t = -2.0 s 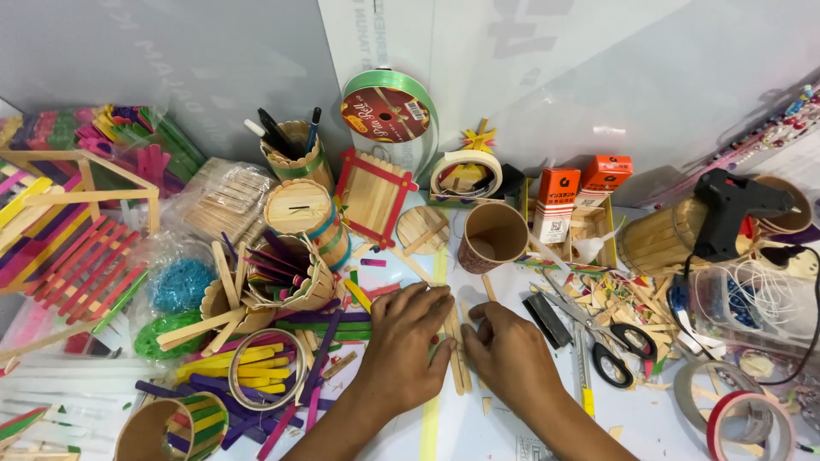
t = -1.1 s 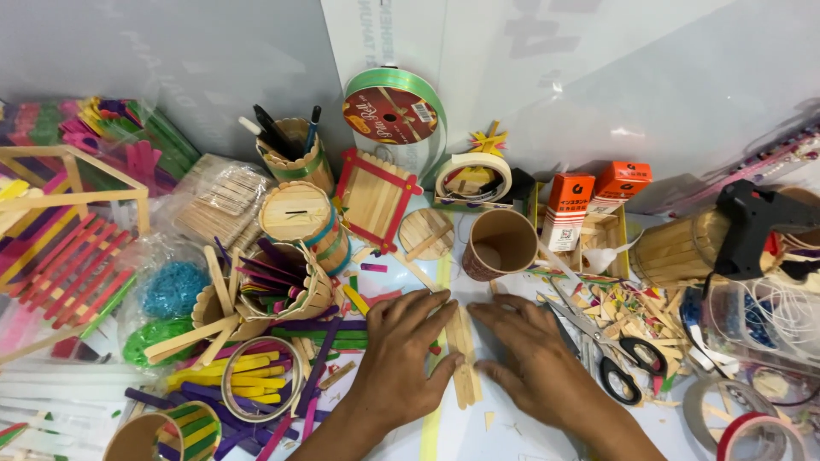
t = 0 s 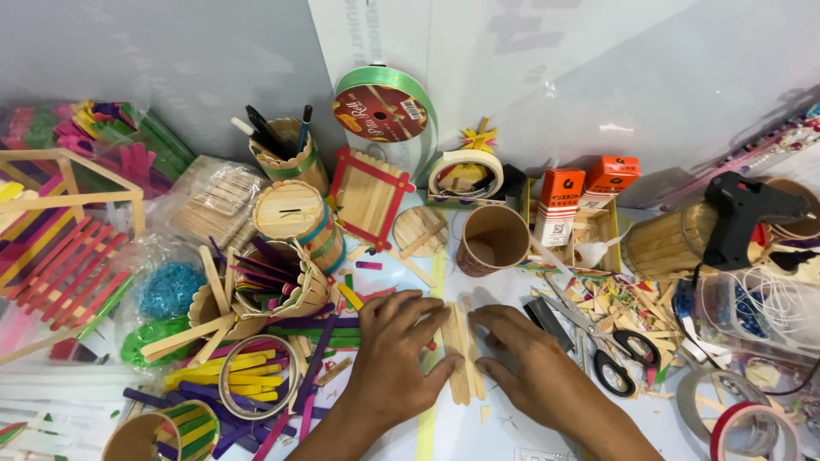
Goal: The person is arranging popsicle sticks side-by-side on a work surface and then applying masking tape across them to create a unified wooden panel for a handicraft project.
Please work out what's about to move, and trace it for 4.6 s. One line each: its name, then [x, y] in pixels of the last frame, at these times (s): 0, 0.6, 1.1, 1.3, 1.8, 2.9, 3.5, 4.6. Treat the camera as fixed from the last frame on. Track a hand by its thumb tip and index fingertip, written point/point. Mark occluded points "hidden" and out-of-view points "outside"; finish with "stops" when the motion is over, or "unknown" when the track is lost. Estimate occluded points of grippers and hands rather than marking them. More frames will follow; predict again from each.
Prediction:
brown paper cup: [492, 241] [492, 241] [492, 241] [492, 243] [508, 224] [489, 227] stops
red-edged popsicle stick frame: [369, 199] [369, 199] [369, 199] [369, 199] [369, 199] [369, 199] [369, 199] [348, 213]
row of plain popsicle sticks: [459, 353] [457, 353] [458, 357] [460, 358] [446, 364] stops
left hand: [464, 360]/[451, 313] [465, 364]/[448, 317] [461, 359]/[450, 312] [453, 350]/[448, 309] [443, 341]/[444, 312] [200, 418]/[264, 374] [192, 337]/[252, 327] [316, 308]/[216, 260]
right hand: [482, 362]/[469, 324] [474, 362]/[465, 329] [502, 300]/[502, 278] [491, 278]/[488, 260] [507, 260]/[510, 247] [296, 318]/[297, 280] [313, 321]/[324, 287] [369, 210]/[382, 234]

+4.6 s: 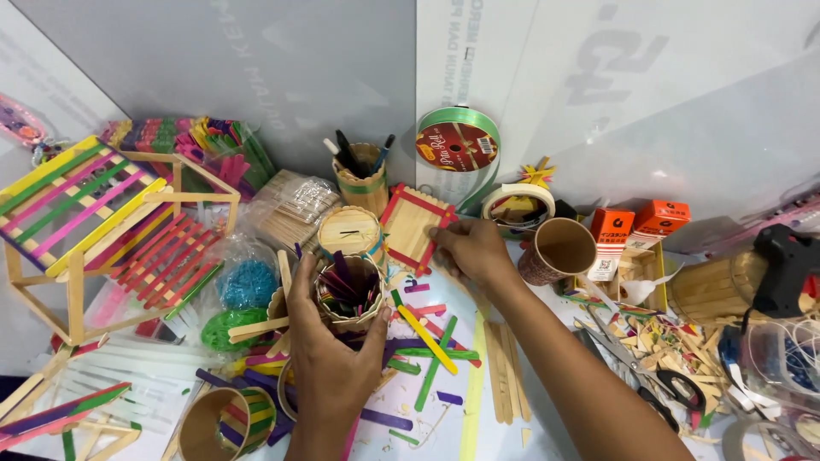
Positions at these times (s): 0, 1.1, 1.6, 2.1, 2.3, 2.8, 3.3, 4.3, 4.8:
wooden holder with colored sticks: [350, 295] [347, 296] [348, 296] [334, 299] [333, 298] [333, 298] [354, 284] [354, 253] [335, 257]
red-edged popsicle stick frame: [414, 229] [429, 200] [433, 183] stops
round popsicle stick coin bank: [350, 236] [350, 236] [357, 233] [381, 230] [391, 223] [412, 233] [407, 219] [405, 227] [405, 231]
left hand: [385, 309]/[306, 257] [382, 307]/[305, 257] [384, 310]/[301, 260] [370, 307]/[275, 265] [371, 306]/[274, 263] [373, 307]/[276, 265] [388, 294]/[294, 248] [379, 287]/[291, 209] [370, 269]/[258, 197]
right hand: [427, 229]/[438, 251] [462, 212]/[473, 208] [381, 256]/[379, 241] [409, 231]/[415, 223] [426, 221]/[431, 215] [434, 240]/[438, 233] [403, 294]/[383, 278] [380, 242]/[393, 252] [408, 263]/[406, 179]

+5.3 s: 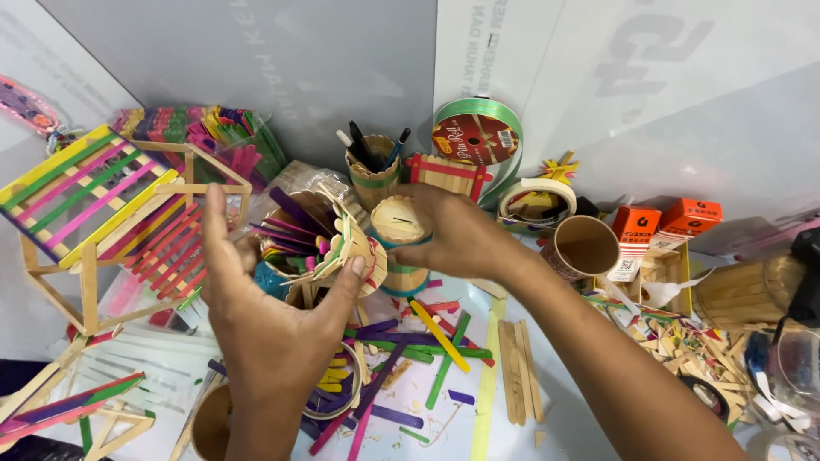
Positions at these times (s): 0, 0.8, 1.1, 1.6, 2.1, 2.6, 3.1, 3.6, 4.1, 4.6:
wooden holder with colored sticks: [322, 250] [351, 269] [368, 267] [382, 269] [417, 260] [454, 231] [464, 225] [467, 210] [459, 208] [446, 219]
round popsicle stick coin bank: [401, 239] [402, 211] [392, 212] [384, 233] stops
plain popsicle stick: [484, 286] [484, 286] [484, 286] [484, 286] [472, 270] hidden hidden hidden hidden [452, 292]
left hand: [354, 258]/[212, 186] [392, 294]/[249, 196] [411, 295]/[271, 195] [427, 292]/[305, 197] [459, 293]/[359, 198] [481, 261]/[417, 179] [482, 254]/[437, 174] [479, 240]/[437, 163] [481, 253]/[456, 181] [370, 190]/[349, 157]
right hand: [394, 258]/[387, 193] [400, 242]/[398, 170] [407, 247]/[385, 184] [458, 230]/[468, 237] [482, 279]/[486, 286] [500, 285]/[501, 290] [502, 294]/[506, 287] [509, 290]/[511, 282] [513, 289]/[510, 286] [486, 304]/[485, 306]

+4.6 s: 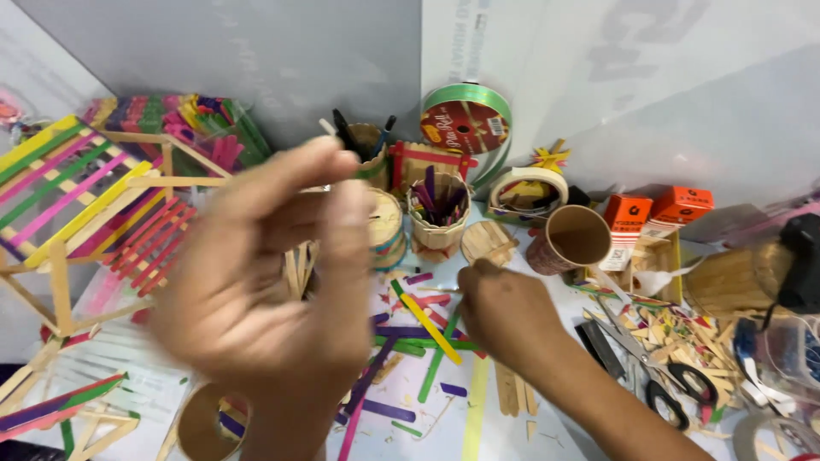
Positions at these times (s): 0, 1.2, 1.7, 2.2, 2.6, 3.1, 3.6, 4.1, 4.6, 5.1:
plain popsicle stick: [442, 288] hidden [416, 280] stops
plain popsicle stick: hidden hidden hidden [366, 253] [504, 238] [509, 195] [405, 155] [400, 156] [406, 158] [423, 165]
plain popsicle stick: hidden hidden hidden [381, 245] [530, 222] [535, 219] [510, 232] [484, 244] [430, 278] [430, 279]
left hand: [347, 185]/[324, 149] [312, 193]/[234, 133] unknown
right hand: [477, 298]/[476, 300] [350, 305]/[343, 285] [312, 301]/[321, 307] [397, 232]/[393, 231] [550, 211]/[550, 229] [589, 199]/[576, 216] [581, 199]/[561, 223] [537, 229]/[533, 220] [447, 285]/[449, 283] [452, 279]/[455, 264]

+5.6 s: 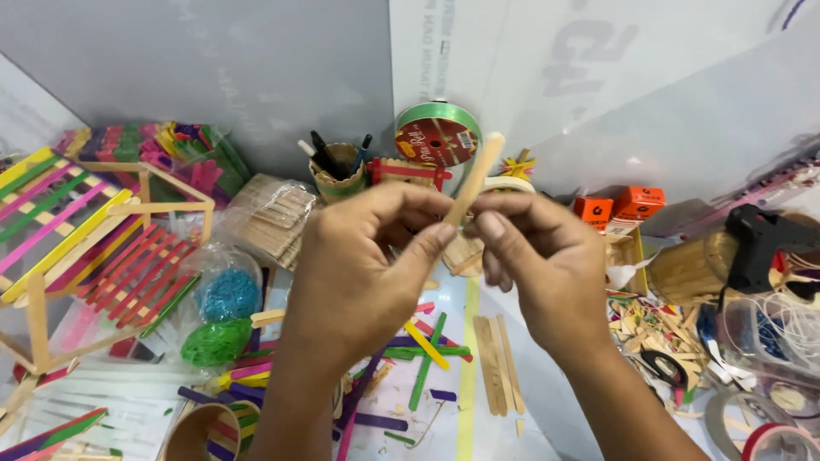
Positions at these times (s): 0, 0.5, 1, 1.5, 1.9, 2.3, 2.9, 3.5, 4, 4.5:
plain popsicle stick: [466, 195] [521, 252] [549, 310] [523, 352] stops
left hand: [452, 227]/[458, 212] [500, 296]/[469, 316] [502, 321]/[491, 329] [491, 360]/[492, 340] [507, 378]/[509, 345] [517, 392]/[526, 366] [515, 392]/[524, 369] [504, 380]/[502, 343] [504, 386]/[493, 339] [505, 385]/[498, 337]
right hand: [485, 222]/[473, 212] [547, 196]/[540, 202] [553, 258]/[549, 250] [534, 333]/[527, 308] [541, 369]/[533, 350] [538, 395]/[538, 391] [545, 433]/[557, 440] [526, 390]/[515, 332] [529, 396]/[517, 341] [526, 398]/[517, 346]

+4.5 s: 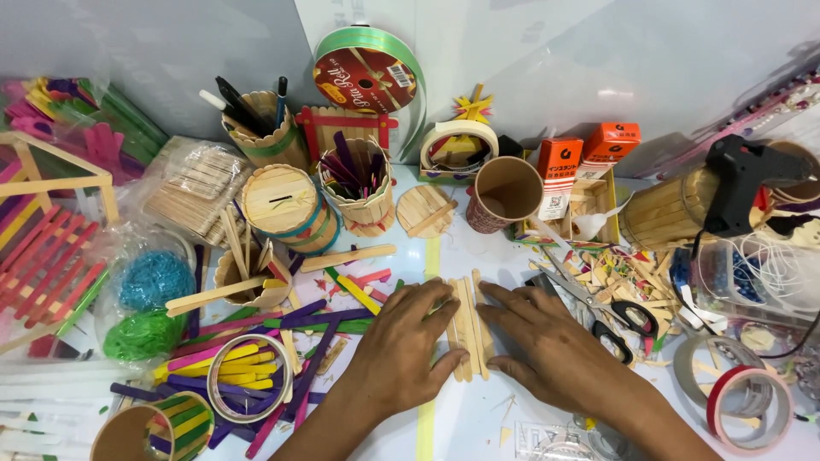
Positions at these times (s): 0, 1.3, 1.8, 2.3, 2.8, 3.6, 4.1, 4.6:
thin white tape roll: [249, 378] [249, 378] [249, 378] [249, 378] [249, 378] [249, 378] [251, 364] [363, 315]
row of plain popsicle sticks: [464, 329] [475, 328] [474, 329] [475, 329] [471, 327] [424, 327] stops
left hand: [465, 353]/[457, 303] [477, 359]/[475, 313] [477, 358]/[474, 313] [478, 359]/[475, 315] [476, 359]/[472, 319] [490, 441]/[522, 424] [478, 433]/[490, 428] [349, 322]/[363, 268]
right hand: [489, 364]/[478, 311] [490, 372]/[480, 293] [489, 370]/[476, 300] [487, 372]/[477, 311] [486, 371]/[473, 310] [338, 345]/[325, 340] [290, 380]/[275, 379] [402, 314]/[395, 314]

